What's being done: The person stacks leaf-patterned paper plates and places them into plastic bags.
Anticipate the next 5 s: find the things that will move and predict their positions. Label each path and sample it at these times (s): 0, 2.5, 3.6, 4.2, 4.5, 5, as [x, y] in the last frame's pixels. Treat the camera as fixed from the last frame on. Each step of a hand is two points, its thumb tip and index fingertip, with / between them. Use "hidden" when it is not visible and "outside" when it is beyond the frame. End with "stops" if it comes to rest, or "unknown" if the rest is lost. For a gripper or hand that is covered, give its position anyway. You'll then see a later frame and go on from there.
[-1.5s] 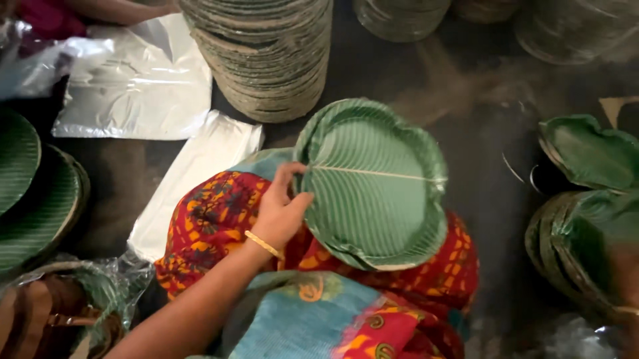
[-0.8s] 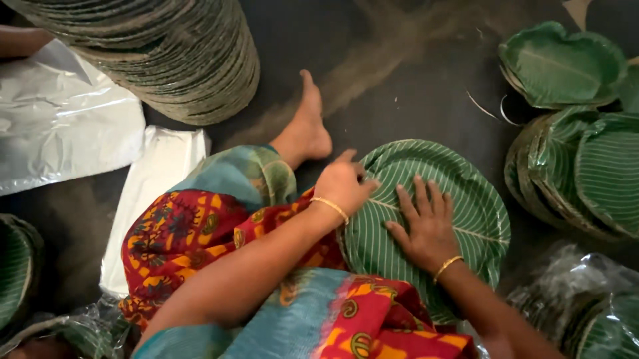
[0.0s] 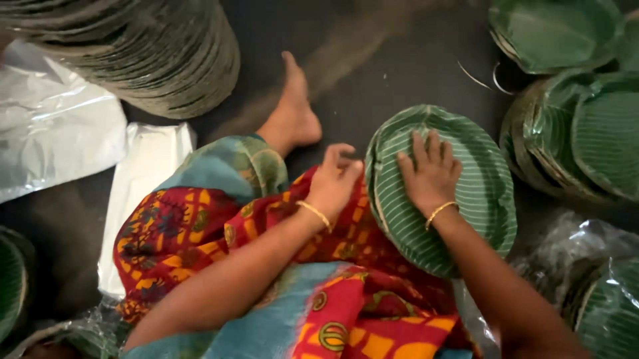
bundle of green leaf-patterned plates: [441, 189] [417, 177] [442, 197] [427, 201] [396, 200] [342, 208]
left hand: [361, 165]/[352, 147] [375, 180]/[370, 155] [386, 195]/[378, 189] [361, 196]/[358, 182] [329, 209]/[332, 186] [346, 176]/[337, 97]
right hand: [399, 160]/[415, 135] [386, 210]/[385, 197] [388, 190]/[403, 158] [397, 194]/[404, 161] [464, 191]/[498, 171] [415, 146]/[424, 143]

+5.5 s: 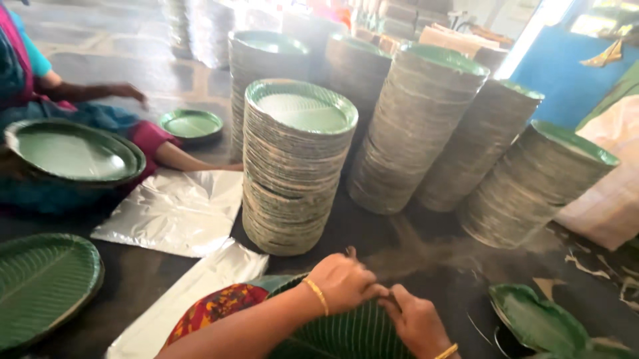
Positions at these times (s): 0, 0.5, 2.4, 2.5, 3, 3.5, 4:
bundle of green leaf-patterned plates: [334, 324] [333, 310] [261, 311] [262, 314] [333, 290] [329, 289] [327, 292]
green leaf-patterned paper plate: [301, 107] [301, 107] [301, 107] [301, 107] [301, 107] [285, 107] [292, 116]
left hand: [384, 294]/[361, 291] [341, 282]/[324, 282] [210, 281]/[206, 293] [205, 284]/[204, 297] [282, 277]/[280, 293] [298, 292]/[295, 304] [293, 292]/[292, 301]

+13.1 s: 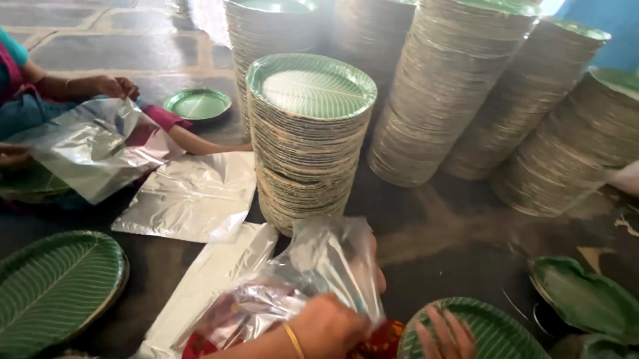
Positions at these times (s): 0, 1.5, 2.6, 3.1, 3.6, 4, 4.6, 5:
bundle of green leaf-patterned plates: [469, 334] outside stops
clear plastic bag: [305, 279] [297, 270] [344, 275] [354, 288] [356, 294] [352, 287] [302, 265] [324, 276]
left hand: [356, 329]/[354, 326] [286, 177]/[284, 179] [337, 275]/[324, 270] [340, 278]/[337, 262] [337, 277]/[327, 275] [335, 277]/[331, 274] [313, 173]/[301, 167] [313, 243]/[329, 236]
right hand: [416, 340]/[417, 320] [344, 354]/[341, 343] [373, 267]/[375, 266] [395, 257]/[396, 255] [396, 263]/[398, 262] [394, 249]/[398, 243] [338, 325]/[338, 308] [373, 244]/[383, 230]

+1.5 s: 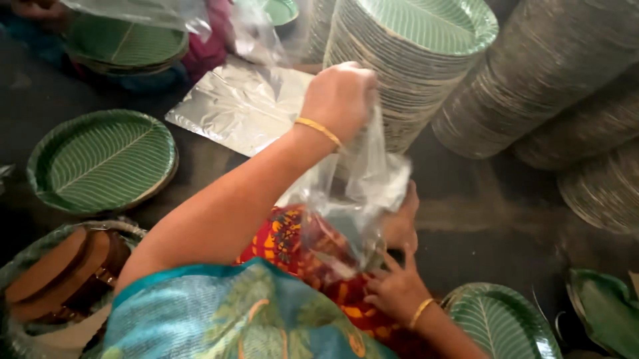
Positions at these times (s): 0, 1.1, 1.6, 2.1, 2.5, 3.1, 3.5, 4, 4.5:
clear plastic bag: [354, 199] [409, 219] [415, 235] [415, 242] [412, 234] [371, 196] [387, 214] [424, 220] [443, 227]
left hand: [371, 95]/[367, 97] [397, 217]/[384, 208] [400, 221]/[400, 204] [396, 219]/[385, 213] [392, 218]/[388, 214] [412, 95]/[399, 84] [383, 177]/[402, 175] [384, 171]/[387, 170] [376, 193]/[376, 192]
right hand: [371, 289]/[371, 279] [437, 221]/[439, 220] [466, 217]/[469, 216] [465, 224]/[468, 224] [470, 209]/[477, 204] [383, 264]/[388, 249] [444, 197]/[460, 186] [502, 215]/[503, 218] [520, 238]/[531, 248]

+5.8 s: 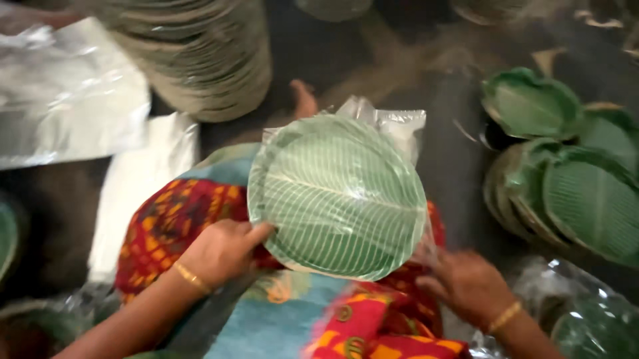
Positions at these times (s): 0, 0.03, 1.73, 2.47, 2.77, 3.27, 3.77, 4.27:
bundle of green leaf-patterned plates: [337, 197] [327, 196] outside hidden hidden hidden hidden hidden
green leaf-patterned paper plate: hidden hidden hidden outside outside [312, 94] [302, 182] [304, 178]
left hand: [254, 246]/[266, 226] [247, 256]/[258, 233] [332, 183]/[336, 167] outside outside [306, 152]/[288, 92] [300, 207]/[290, 149] [303, 204]/[293, 148]
right hand: [423, 280]/[418, 248] [420, 288]/[412, 255] outside [373, 202]/[370, 190] unknown

